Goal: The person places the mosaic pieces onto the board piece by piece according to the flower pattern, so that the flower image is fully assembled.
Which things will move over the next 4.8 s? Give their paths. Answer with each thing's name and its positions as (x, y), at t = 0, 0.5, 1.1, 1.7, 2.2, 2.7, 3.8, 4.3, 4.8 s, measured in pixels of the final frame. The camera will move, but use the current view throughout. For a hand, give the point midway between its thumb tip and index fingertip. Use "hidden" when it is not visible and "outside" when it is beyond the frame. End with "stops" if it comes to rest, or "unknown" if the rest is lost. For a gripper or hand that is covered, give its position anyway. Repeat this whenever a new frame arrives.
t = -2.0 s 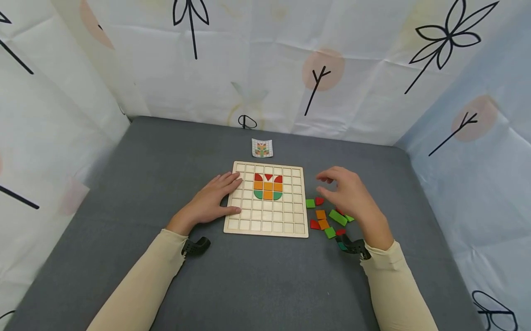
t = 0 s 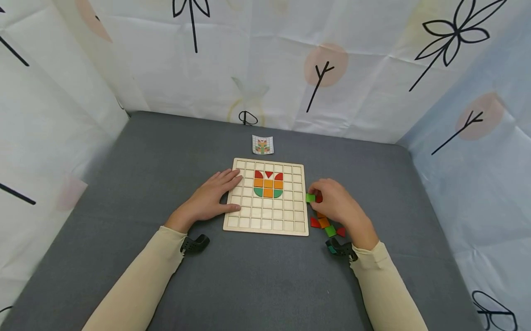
light green square tile: (310, 198) (305, 195) (294, 193) (286, 193) (277, 198) (271, 201) stops
right hand: (309, 201) (304, 198) (293, 196) (285, 197) (275, 202) (269, 205) (269, 204) (283, 193) (307, 184)

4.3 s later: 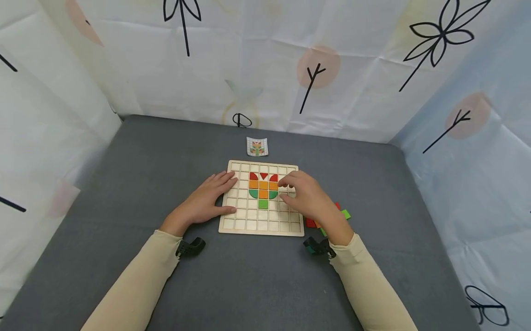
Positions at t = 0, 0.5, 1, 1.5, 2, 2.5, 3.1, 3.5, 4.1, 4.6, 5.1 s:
right hand: (278, 194) (301, 185) (316, 185) (315, 192) (314, 198) (316, 199) (314, 199) (312, 200) (311, 201) (309, 198) (308, 193)

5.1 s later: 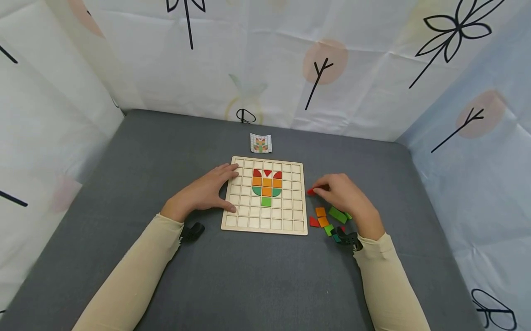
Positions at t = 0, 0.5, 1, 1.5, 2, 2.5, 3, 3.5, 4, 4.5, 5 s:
red quarter-circle tile: (311, 192) (303, 191) (291, 194) (280, 201) stops
right hand: (312, 191) (305, 190) (292, 193) (281, 199) (277, 201) (278, 200) (298, 189) (335, 192) (338, 207) (333, 214) (333, 215)

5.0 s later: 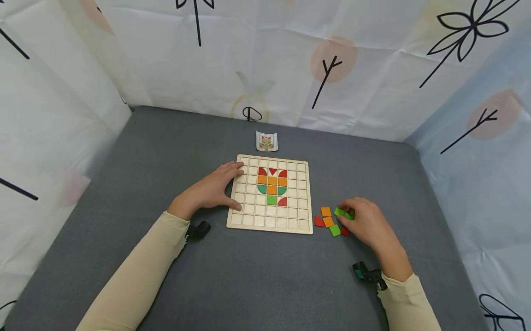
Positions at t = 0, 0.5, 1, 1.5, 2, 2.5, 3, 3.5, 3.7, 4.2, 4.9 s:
light green square tile: (339, 211) (338, 206) (321, 199) (305, 194) (297, 198) (294, 201) stops
right hand: (338, 215) (337, 209) (320, 203) (304, 198) (296, 201) (291, 204) (292, 203) (309, 195) (317, 194) (344, 188) (348, 204)

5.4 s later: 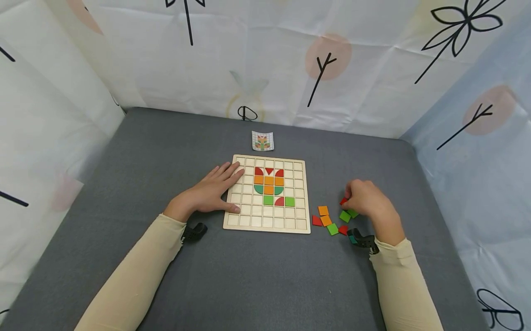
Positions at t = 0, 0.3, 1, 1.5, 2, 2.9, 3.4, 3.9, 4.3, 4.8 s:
red quarter-circle tile: (344, 201) (343, 200) (340, 193) (329, 185) (318, 183) (287, 188) (272, 193) (261, 197) stops
right hand: (346, 206) (345, 206) (339, 197) (327, 191) (316, 188) (285, 193) (268, 197) (257, 201) stops

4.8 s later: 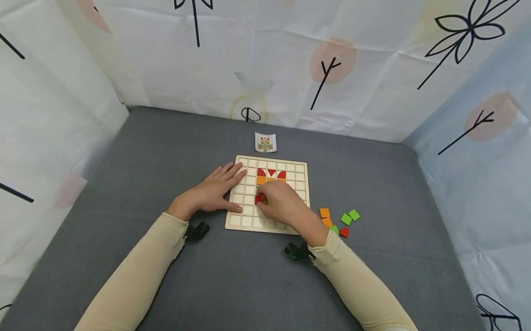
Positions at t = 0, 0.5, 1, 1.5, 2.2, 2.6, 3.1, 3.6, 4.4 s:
right hand: (257, 202) (263, 200) (295, 193) (328, 191) (357, 196) (362, 202) (359, 212) (355, 217) (355, 216)

